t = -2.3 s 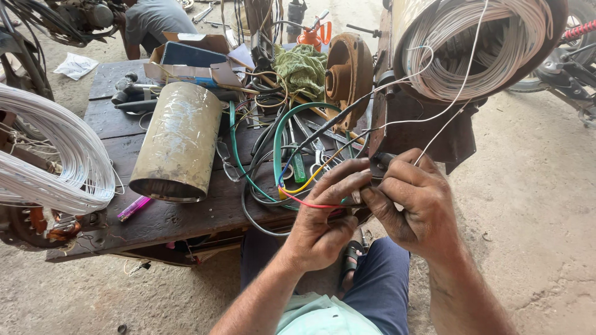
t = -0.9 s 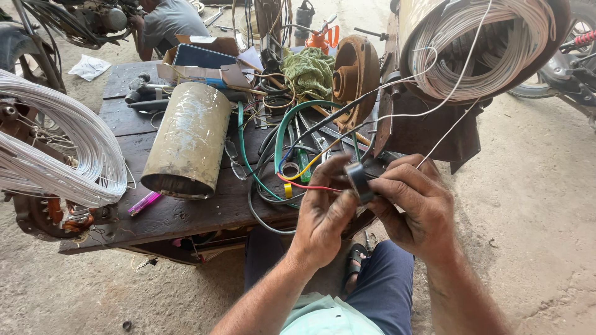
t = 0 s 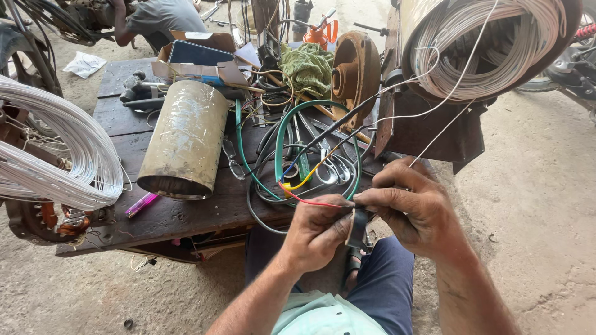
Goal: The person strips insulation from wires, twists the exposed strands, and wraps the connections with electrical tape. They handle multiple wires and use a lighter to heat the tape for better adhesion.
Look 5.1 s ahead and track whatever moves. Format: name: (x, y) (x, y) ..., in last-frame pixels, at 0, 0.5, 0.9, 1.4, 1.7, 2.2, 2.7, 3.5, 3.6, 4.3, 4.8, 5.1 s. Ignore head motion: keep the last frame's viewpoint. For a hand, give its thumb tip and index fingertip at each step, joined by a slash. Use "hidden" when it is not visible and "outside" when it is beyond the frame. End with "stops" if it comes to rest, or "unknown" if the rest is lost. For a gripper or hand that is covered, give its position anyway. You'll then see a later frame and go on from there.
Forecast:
black electrical tape roll: (357, 228) (346, 189) (346, 218) (350, 232) (357, 239) (347, 215) (344, 212) (349, 234) (350, 235) (350, 243) (343, 244) (338, 201)
left hand: (355, 217)/(361, 215) (329, 199)/(338, 169) (346, 210)/(355, 189) (345, 224)/(353, 211) (348, 235)/(353, 212) (344, 215)/(357, 225) (346, 225)/(359, 179) (331, 231)/(350, 208) (339, 229)/(349, 210) (348, 241)/(350, 214) (336, 238)/(349, 231) (337, 218)/(349, 212)
right hand: (366, 208)/(360, 195) (353, 199)/(359, 186) (356, 204)/(361, 194) (357, 210)/(354, 198) (361, 211)/(358, 199) (354, 217)/(362, 203) (355, 199)/(364, 197) (353, 215)/(352, 202) (354, 214)/(353, 202) (356, 218)/(352, 204) (351, 228)/(349, 208) (346, 217)/(359, 207)

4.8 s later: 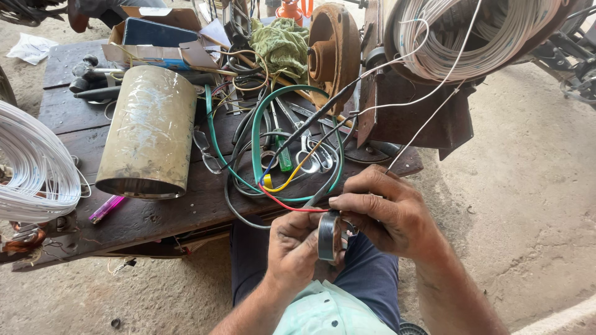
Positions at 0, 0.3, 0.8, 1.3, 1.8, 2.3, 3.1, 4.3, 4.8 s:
black electrical tape roll: (329, 236) (323, 193) (340, 230) (328, 226) (332, 228) (334, 234) (337, 241) (366, 173) (355, 156)
green flat cable with red, yellow and blue wires: (259, 182) (261, 183) (269, 185) (255, 179) (261, 182) (274, 183) (271, 177) (254, 172) (243, 164)
left hand: (321, 232)/(335, 222) (322, 211)/(333, 203) (355, 249)/(341, 198) (328, 236)/(314, 200) (300, 225)/(295, 199) (316, 224)/(330, 193) (328, 214)/(338, 203) (315, 194)/(307, 196) (304, 190)/(304, 177)
right hand: (336, 221)/(334, 201) (331, 209)/(344, 198) (348, 210)/(347, 196) (385, 198)/(402, 190) (328, 221)/(318, 202) (327, 227)/(324, 209) (340, 226)/(334, 217) (367, 168)/(362, 162) (346, 154)/(349, 145)

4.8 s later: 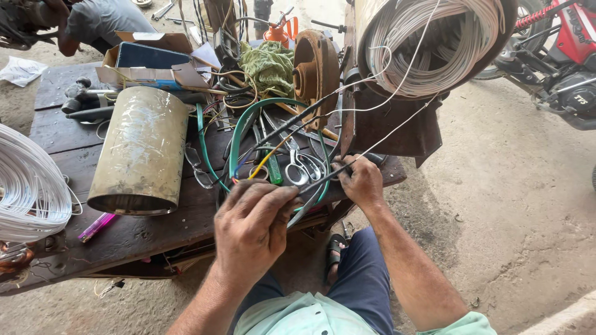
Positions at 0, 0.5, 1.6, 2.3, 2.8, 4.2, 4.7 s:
small yellow tape roll: (258, 194) (258, 194) (273, 214) (272, 216) (286, 207) (253, 191) (260, 181)
large metal scissors: (293, 151) (293, 151) (293, 151) (293, 151) (293, 151) (292, 149) (306, 222)
left hand: (293, 200)/(293, 187) (245, 201)/(239, 195) (278, 232)/(263, 195) (278, 228)/(272, 221) (260, 224)/(252, 224) (252, 196)/(257, 201) (256, 190)/(260, 190)
right hand: (335, 167)/(337, 158) (347, 178)/(349, 171) (283, 215)/(277, 203) (284, 230)/(283, 216) (282, 228)/(290, 210) (292, 168)/(296, 143) (312, 259)/(313, 220)

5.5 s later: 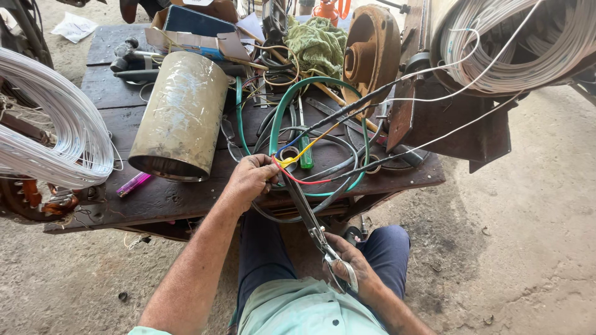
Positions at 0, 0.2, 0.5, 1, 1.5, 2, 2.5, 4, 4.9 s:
large metal scissors: (317, 234) (318, 235) (316, 230) (316, 221) (315, 136) (327, 135) stops
short yellow-backed black tape strip: hidden hidden (276, 186) (273, 181) (281, 195) (304, 202) (317, 221) (320, 219) (328, 212)
left hand: (279, 165)/(280, 171) (278, 162)/(278, 168) (283, 173)/(284, 178) (277, 166)/(278, 168) (279, 190)/(278, 185) (298, 207)/(303, 196) (310, 221)/(315, 220) (317, 223)/(321, 223) (317, 221)/(320, 218)
right hand: (337, 264)/(321, 234) (336, 263)/(320, 234) (335, 254)/(319, 229) (318, 255)/(321, 220) (318, 152)/(317, 140) (303, 211)/(300, 195) (324, 221)/(319, 214) (327, 220)/(326, 212) (325, 219)/(327, 209)

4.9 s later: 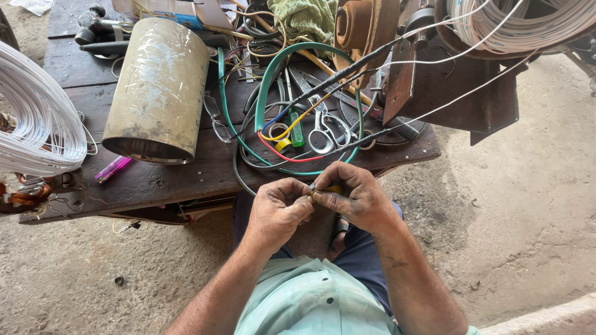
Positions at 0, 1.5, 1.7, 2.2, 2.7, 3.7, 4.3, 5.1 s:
left hand: (311, 201)/(314, 197) (315, 202)/(315, 201) (318, 202)/(316, 199) (316, 200)/(316, 200) (318, 201)/(317, 197) (324, 202)/(309, 197) (309, 203)/(306, 193) (315, 204)/(307, 194)

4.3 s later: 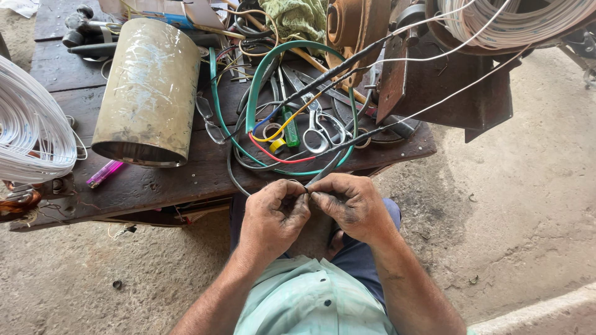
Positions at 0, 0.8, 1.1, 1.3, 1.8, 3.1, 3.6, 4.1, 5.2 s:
short yellow-backed black tape strip: (307, 191) (309, 193) (312, 196) (313, 196) (310, 198) (334, 188) (371, 93) (438, 140) (334, 157)
green flat cable with red, yellow and blue wires: (250, 131) (250, 131) (250, 131) (250, 131) (250, 131) (250, 131) (250, 131) (268, 134) (257, 138)
left hand: (305, 203)/(302, 193) (312, 204)/(303, 195) (317, 204)/(305, 195) (319, 207)/(306, 195) (295, 207)/(294, 201) (307, 201)/(306, 185) (313, 142)/(305, 94) (330, 173)/(333, 152) (330, 168)/(321, 149)
right hand: (317, 199)/(312, 191) (317, 200)/(312, 195) (319, 200)/(313, 195) (321, 200)/(316, 195) (328, 197)/(322, 195) (335, 198)/(334, 190) (374, 110)/(367, 102) (444, 159)/(436, 143) (340, 176)/(334, 171)

